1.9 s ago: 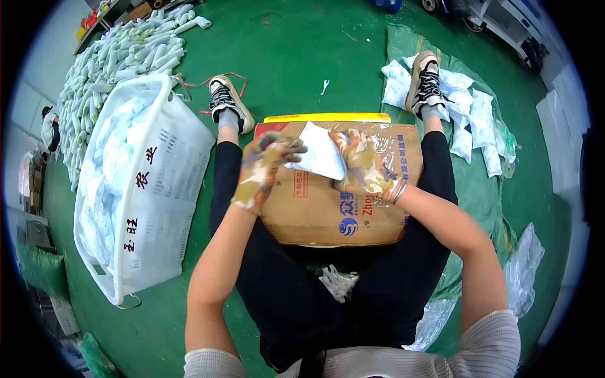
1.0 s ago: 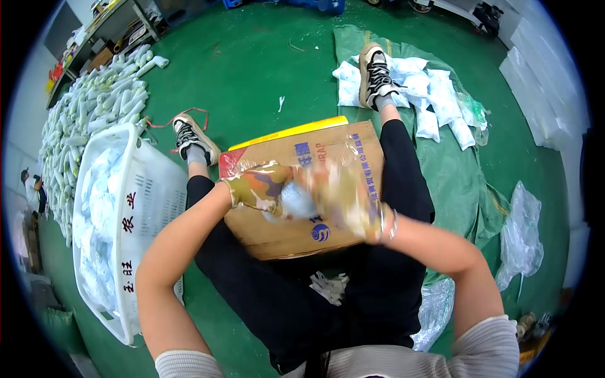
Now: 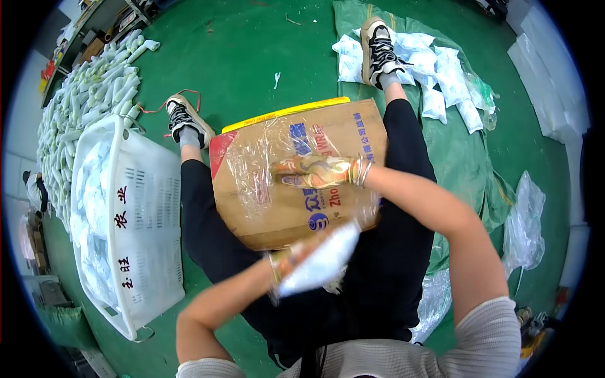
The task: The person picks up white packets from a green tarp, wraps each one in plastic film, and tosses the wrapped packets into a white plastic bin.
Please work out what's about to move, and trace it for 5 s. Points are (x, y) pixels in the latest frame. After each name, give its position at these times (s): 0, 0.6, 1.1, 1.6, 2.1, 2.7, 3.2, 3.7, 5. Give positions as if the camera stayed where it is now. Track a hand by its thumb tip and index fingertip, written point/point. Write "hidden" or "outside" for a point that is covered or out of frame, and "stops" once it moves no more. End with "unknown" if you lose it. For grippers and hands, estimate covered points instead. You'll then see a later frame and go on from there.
white packet: (320, 262) (360, 294) (353, 279) (57, 273) (85, 260) hidden hidden hidden hidden
white packet: (434, 105) (434, 105) (434, 105) (435, 107) (427, 104) (454, 111) (493, 124) (274, 140) (288, 208)
left hand: (329, 250)/(353, 251) (360, 284)/(334, 258) (329, 290)/(352, 249) (74, 269)/(71, 272) (95, 268)/(78, 268) (74, 233)/(64, 248) (106, 277)/(98, 267) (256, 210)/(235, 207) (279, 219)/(291, 187)
right hand: (295, 185)/(275, 169) (372, 301)/(396, 278) (311, 289)/(312, 254) (431, 98)/(443, 92) (442, 110)/(444, 107) (420, 97)/(422, 98) (492, 143)/(488, 133) (303, 158)/(285, 108) (313, 222)/(297, 193)

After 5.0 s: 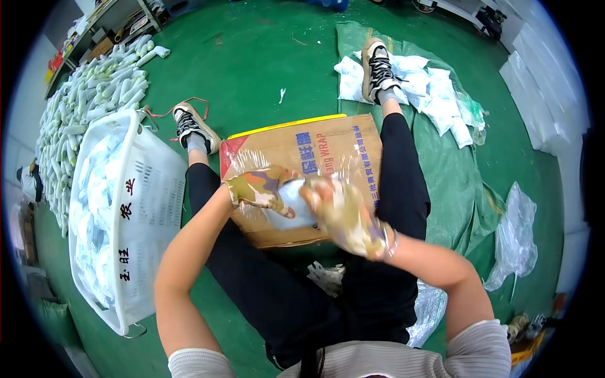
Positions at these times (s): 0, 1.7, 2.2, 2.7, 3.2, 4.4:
white packet: (294, 203) (339, 243) (384, 157) (55, 262) hidden hidden
white packet: (441, 113) (441, 113) (441, 113) (435, 106) (443, 113) (305, 160)
left hand: (287, 209)/(299, 183) (293, 200)/(311, 196) (311, 224)/(320, 205) (66, 275)/(59, 279) (212, 203)/(192, 195) (277, 167)/(286, 153)
right hand: (318, 213)/(306, 186) (337, 268)/(321, 238) (300, 196)/(291, 165) (437, 127)/(445, 104) (450, 118)/(444, 115) (378, 141)/(373, 135)

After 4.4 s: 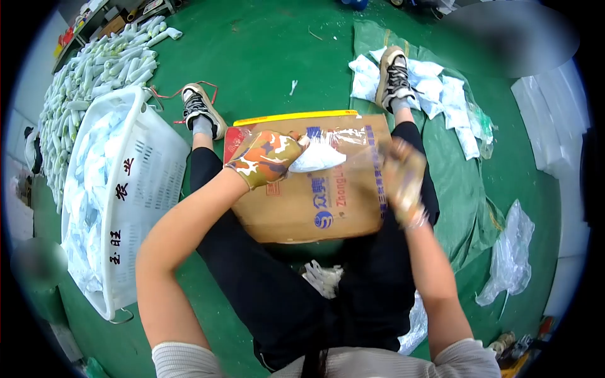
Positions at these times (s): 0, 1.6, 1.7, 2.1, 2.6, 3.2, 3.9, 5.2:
white packet: (316, 155) (330, 286) (339, 269) (285, 267) (340, 192) (69, 195) hidden hidden
white packet: (430, 90) (430, 90) (430, 90) (430, 90) (430, 90) (426, 75) (335, 114) (312, 187)
left hand: (286, 159)/(297, 145) (323, 268)/(340, 262) (321, 274)/(328, 260) (284, 221)/(307, 217) (306, 222)/(303, 204) (68, 210)/(65, 210) (271, 206)/(252, 202) (302, 178)/(311, 167)
right hand: (394, 142)/(389, 136) (334, 268)/(330, 252) (348, 235)/(343, 229) (298, 299)/(276, 268) (304, 232)/(293, 200) (417, 86)/(439, 85) (351, 140)/(357, 89) (332, 192)/(326, 168)

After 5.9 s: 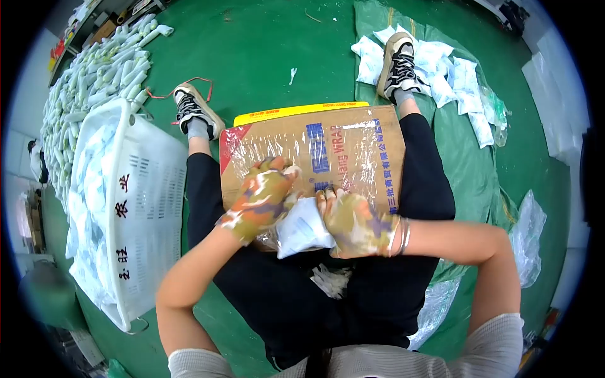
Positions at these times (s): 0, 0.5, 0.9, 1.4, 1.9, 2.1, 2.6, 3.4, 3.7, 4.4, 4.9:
white packet: (304, 228) (319, 189) (335, 307) (257, 286) (205, 291) (98, 247) hidden hidden hidden hidden hidden
white packet: (370, 70) (370, 70) (370, 70) (370, 70) (370, 70) (370, 70) (370, 70) (287, 125) (292, 134) (308, 138) (325, 151)
left hand: (301, 193)/(300, 177) (317, 172)/(315, 159) (329, 286)/(343, 292) (229, 246)/(235, 236) (198, 283)/(200, 240) (112, 219)/(114, 201) (158, 141)/(151, 131) (262, 190)/(251, 187) (255, 209)/(239, 201) (294, 149)/(304, 129) (308, 144)/(305, 139)
right hand: (333, 235)/(329, 202) (306, 157)/(288, 150) (342, 306)/(321, 279) (262, 321)/(228, 309) (154, 276)/(152, 265) (90, 260)/(69, 234) (379, 77)/(379, 50) (307, 148)/(301, 97) (310, 156)/(311, 105) (309, 157)/(295, 138) (381, 119)/(375, 97)

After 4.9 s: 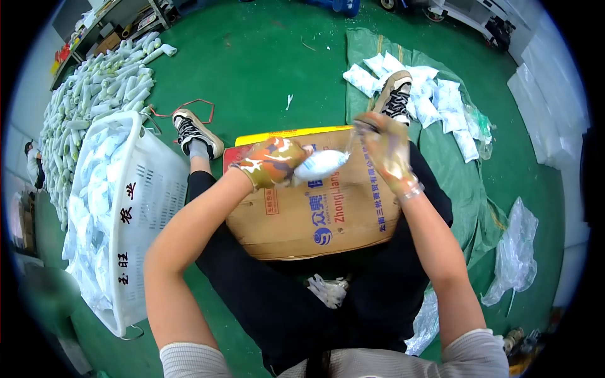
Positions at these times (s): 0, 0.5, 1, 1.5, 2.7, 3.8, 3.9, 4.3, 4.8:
white packet: (320, 165) (311, 241) (323, 215) (337, 301) (88, 175) hidden hidden hidden hidden
white packet: (361, 80) (361, 80) (361, 80) (361, 80) (361, 80) (337, 98) (326, 87) (279, 151) (300, 162)
left hand: (305, 159)/(302, 156) (309, 223)/(298, 207) (322, 181)/(332, 183) (323, 284)/(349, 288) (104, 203)/(101, 193) (264, 206)/(242, 197) (256, 202)/(249, 207) (248, 198)/(249, 201) (288, 169)/(296, 150)
right hand: (366, 136)/(361, 118) (340, 253)/(330, 218) (310, 183)/(292, 177) (345, 269)/(346, 268) (317, 72)/(315, 53) (337, 110)/(341, 98) (331, 107)/(332, 87) (304, 161)/(297, 129) (305, 171)/(296, 154)

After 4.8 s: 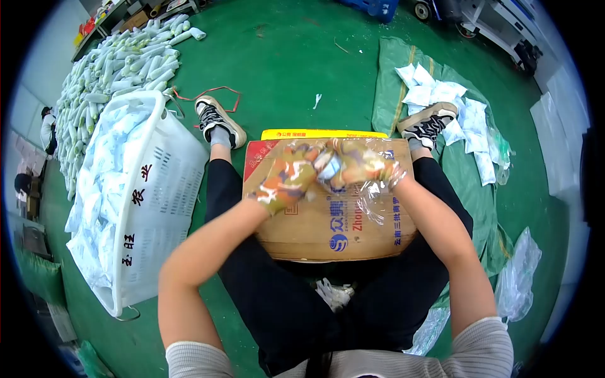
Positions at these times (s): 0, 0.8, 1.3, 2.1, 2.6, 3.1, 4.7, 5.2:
white packet: (328, 166) (320, 246) (347, 208) (314, 250) (289, 279) (293, 317) hidden hidden
white packet: (418, 95) (418, 95) hidden hidden hidden hidden (342, 124) (329, 173)
left hand: (316, 172)/(326, 154) (332, 232)/(324, 219) (353, 192)/(345, 168) (348, 267)/(358, 261) (273, 242)/(291, 239) (289, 280)/(312, 300) (294, 215)/(270, 204) (314, 180)/(314, 161)
right hand: (331, 176)/(323, 157) (357, 243)/(352, 223) (324, 175)/(320, 163) (312, 287)/(316, 253) (296, 313)/(282, 275) (304, 300)/(283, 293) (361, 149)/(354, 103) (338, 189)/(325, 156)

